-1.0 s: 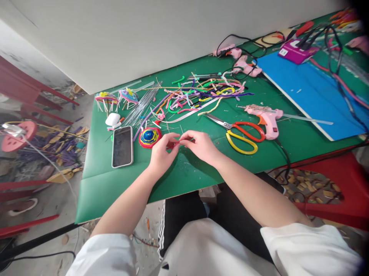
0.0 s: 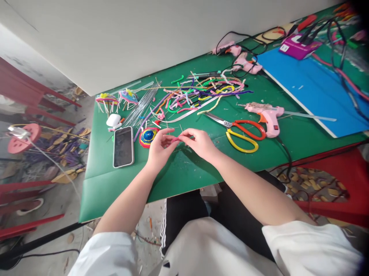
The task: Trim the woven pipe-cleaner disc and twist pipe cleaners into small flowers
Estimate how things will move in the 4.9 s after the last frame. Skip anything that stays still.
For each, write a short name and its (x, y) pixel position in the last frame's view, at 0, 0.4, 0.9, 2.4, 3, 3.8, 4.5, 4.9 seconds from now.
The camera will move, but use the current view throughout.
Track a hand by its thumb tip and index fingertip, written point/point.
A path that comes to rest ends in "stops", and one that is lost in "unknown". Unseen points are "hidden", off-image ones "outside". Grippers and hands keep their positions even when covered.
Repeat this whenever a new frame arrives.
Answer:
left hand: (179, 142)/(174, 131) (179, 143)/(168, 122) (177, 144)/(176, 129) (178, 141)/(179, 133) (180, 142)/(180, 140) (178, 138)/(177, 139) (177, 138)/(176, 134) (179, 139)/(179, 134)

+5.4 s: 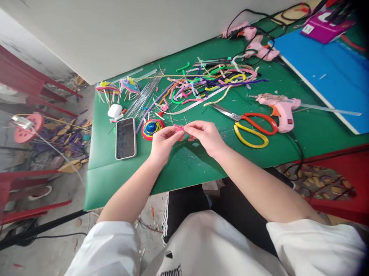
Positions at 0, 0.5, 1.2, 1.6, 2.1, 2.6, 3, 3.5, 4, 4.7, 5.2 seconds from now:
left hand: (184, 132)/(182, 131) (184, 133)/(181, 132) (181, 130)/(183, 133) (182, 135)/(182, 123) (182, 134)/(174, 120) (181, 134)/(174, 121) (181, 134)/(180, 126) (181, 133)/(181, 127) (181, 132)/(183, 129) (182, 130)/(182, 132) (178, 128)/(181, 132)

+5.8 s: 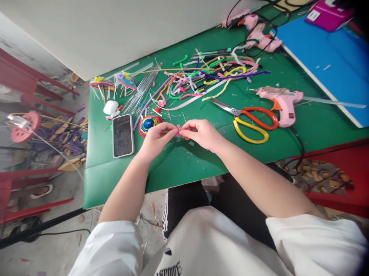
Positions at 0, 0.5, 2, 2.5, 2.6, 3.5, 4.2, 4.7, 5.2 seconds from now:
right hand: (179, 131)/(180, 135) (180, 130)/(181, 133) (181, 126)/(182, 131) (180, 127)/(177, 127) (181, 129)/(176, 128) (182, 129)/(180, 131) (184, 130)/(182, 133) stops

